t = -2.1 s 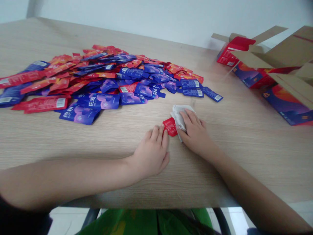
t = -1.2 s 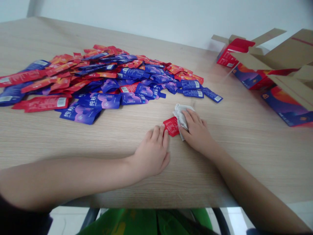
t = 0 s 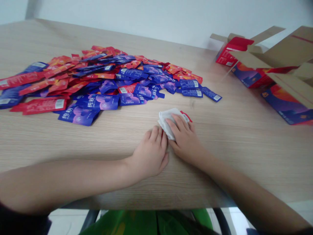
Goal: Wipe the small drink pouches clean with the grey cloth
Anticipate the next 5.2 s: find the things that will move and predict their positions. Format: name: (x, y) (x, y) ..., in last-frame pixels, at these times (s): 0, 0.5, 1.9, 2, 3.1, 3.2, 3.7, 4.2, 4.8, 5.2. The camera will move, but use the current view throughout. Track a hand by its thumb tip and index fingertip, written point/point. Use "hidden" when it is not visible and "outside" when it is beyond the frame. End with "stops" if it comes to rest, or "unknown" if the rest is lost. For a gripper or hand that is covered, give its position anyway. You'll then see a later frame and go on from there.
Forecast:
grey cloth: (170, 121) (172, 119) (180, 117) (183, 116) (182, 116) (180, 117) (180, 117) (179, 118) (180, 118) (173, 120)
right hand: (170, 135)/(167, 120) (172, 134)/(170, 119) (177, 128)/(177, 114) (179, 125)/(180, 113) (178, 127)/(179, 113) (176, 128)/(176, 115) (177, 128)/(177, 114) (176, 130)/(176, 115) (176, 130)/(178, 115) (173, 134)/(171, 119)

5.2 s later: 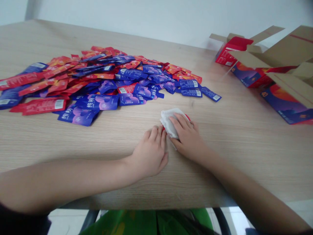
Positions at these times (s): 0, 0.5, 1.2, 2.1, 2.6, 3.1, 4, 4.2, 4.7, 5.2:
grey cloth: (172, 120) (170, 121) (178, 118) (170, 121) (170, 121) (173, 119) (177, 118) (170, 121) stops
right hand: (172, 134)/(170, 119) (170, 136)/(168, 120) (176, 130)/(176, 115) (170, 136)/(168, 121) (170, 135)/(168, 120) (171, 134)/(170, 119) (175, 131)/(174, 116) (172, 136)/(169, 119) stops

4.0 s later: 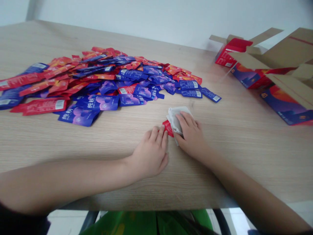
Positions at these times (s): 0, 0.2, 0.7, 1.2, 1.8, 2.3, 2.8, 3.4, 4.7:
grey cloth: (177, 119) (170, 121) (172, 120) (171, 120) (179, 118) (179, 118) (177, 119) (181, 117) (172, 121)

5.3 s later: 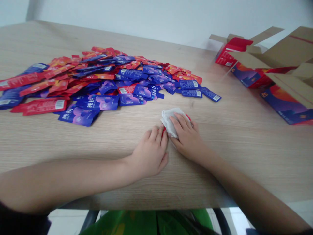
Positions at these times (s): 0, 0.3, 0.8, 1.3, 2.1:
grey cloth: (173, 120) (178, 118) stops
right hand: (172, 133)/(171, 118) (174, 130)/(175, 115) stops

